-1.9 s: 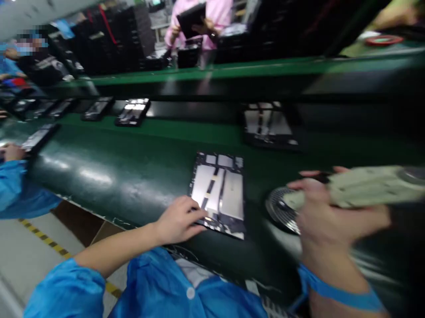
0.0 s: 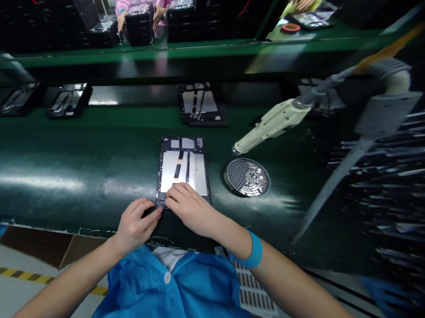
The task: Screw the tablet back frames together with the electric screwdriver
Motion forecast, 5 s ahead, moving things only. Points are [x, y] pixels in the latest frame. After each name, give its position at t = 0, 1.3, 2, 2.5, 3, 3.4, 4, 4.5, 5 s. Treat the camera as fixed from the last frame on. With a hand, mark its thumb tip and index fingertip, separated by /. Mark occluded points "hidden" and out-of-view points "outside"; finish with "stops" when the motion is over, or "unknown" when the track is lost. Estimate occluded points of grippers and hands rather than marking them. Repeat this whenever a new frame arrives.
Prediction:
right hand: [168, 204]/[168, 207] [169, 204]/[169, 206] [169, 204]/[169, 207] [168, 204]/[168, 206] [169, 205]/[169, 206] [176, 203]/[174, 206] [168, 229]/[167, 206] [171, 229]/[168, 208] [186, 221]/[177, 209]

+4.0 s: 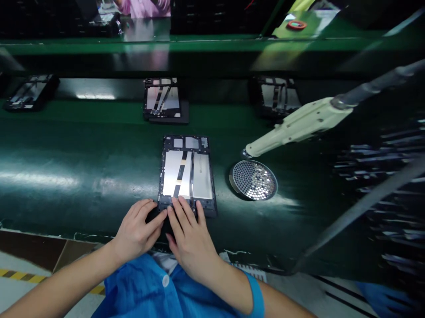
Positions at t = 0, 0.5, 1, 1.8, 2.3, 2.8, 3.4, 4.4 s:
right hand: [168, 233]/[167, 209] [171, 233]/[168, 211] [187, 225]/[177, 212] [183, 225]/[171, 209] [173, 210]/[168, 209] [186, 216]/[169, 207] [175, 241]/[167, 207] [185, 233]/[176, 210]

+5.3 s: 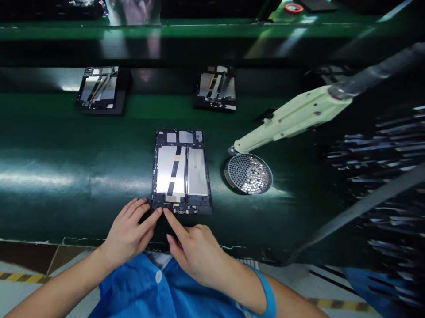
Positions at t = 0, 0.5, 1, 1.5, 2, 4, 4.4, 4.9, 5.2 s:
black tablet frame with silver interior: [98, 88] [98, 88] [98, 88] [98, 88] [98, 88] [72, 92] [76, 92] [53, 99] [163, 164]
left hand: [150, 222]/[162, 209] [151, 221]/[161, 209] [148, 224]/[159, 211] [148, 223]/[161, 211] [148, 221]/[156, 205] [58, 102]/[56, 105] [58, 96]/[56, 99] [25, 107]/[24, 97] [135, 165]/[132, 154]
right hand: [170, 236]/[165, 208] [178, 224]/[170, 206] [174, 226]/[164, 208] [169, 211]/[162, 209] [205, 199]/[202, 191] unknown

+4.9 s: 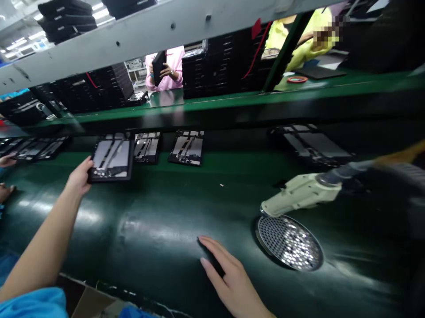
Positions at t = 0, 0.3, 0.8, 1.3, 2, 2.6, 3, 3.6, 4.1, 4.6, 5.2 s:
pale green electric screwdriver: [302, 193] [302, 193] [302, 193] [302, 193] [302, 193] [302, 193] [313, 202] [324, 198] [324, 198] [324, 198] [329, 223]
black tablet frame with silver interior: [112, 158] [187, 218] [222, 240] [219, 213] stops
round perforated screw tray: [290, 242] [290, 242] [290, 242] [290, 242] [290, 242] [290, 242] [290, 242] [290, 242] [286, 244] [276, 239] [276, 239]
left hand: [95, 163]/[96, 156] [161, 215]/[159, 203] [199, 263]/[199, 239] [210, 283]/[218, 280] [215, 296]/[231, 295] [217, 290]/[231, 292] [218, 262]/[228, 259] [220, 260]/[231, 258] [227, 264]/[230, 255] [223, 254]/[225, 243] [215, 250]/[224, 247]
right hand: [204, 260]/[198, 242] [228, 271]/[224, 239] [266, 292]/[263, 260] [281, 268]/[270, 256] [275, 270]/[265, 260] [316, 272]/[299, 264] [266, 195]/[271, 177] [348, 224]/[304, 209] [303, 229]/[312, 244] [328, 229]/[330, 225] [281, 209]/[289, 200]

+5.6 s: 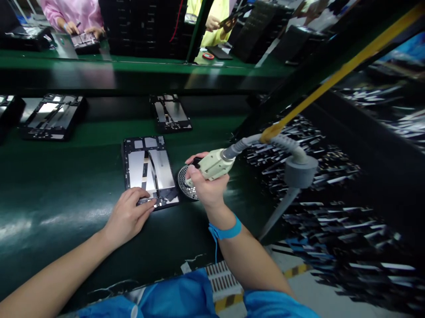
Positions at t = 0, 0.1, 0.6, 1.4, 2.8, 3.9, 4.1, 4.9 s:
pale green electric screwdriver: [212, 166] [211, 166] [209, 166] [159, 190] [206, 168] [204, 167] [208, 168] [146, 194]
right hand: [189, 165]/[195, 159] [189, 165]/[194, 158] [189, 165]/[196, 158] [158, 192]/[164, 180] [189, 165]/[196, 159] [190, 165]/[197, 159] [195, 164]/[203, 157] [150, 193]/[155, 182]

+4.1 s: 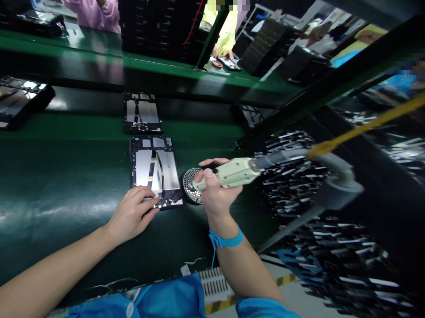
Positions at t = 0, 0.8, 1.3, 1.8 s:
pale green electric screwdriver: [230, 174] [193, 193] [183, 189] [234, 181]
black tablet frame with silver interior: [155, 171] [155, 171] [155, 168] [91, 193]
left hand: [155, 208]/[161, 201] [158, 210]/[161, 199] [141, 179]/[133, 184] [56, 193]/[55, 188]
right hand: [206, 168]/[214, 163] [161, 193]/[167, 183] [159, 191]/[165, 180] [201, 176]/[210, 167]

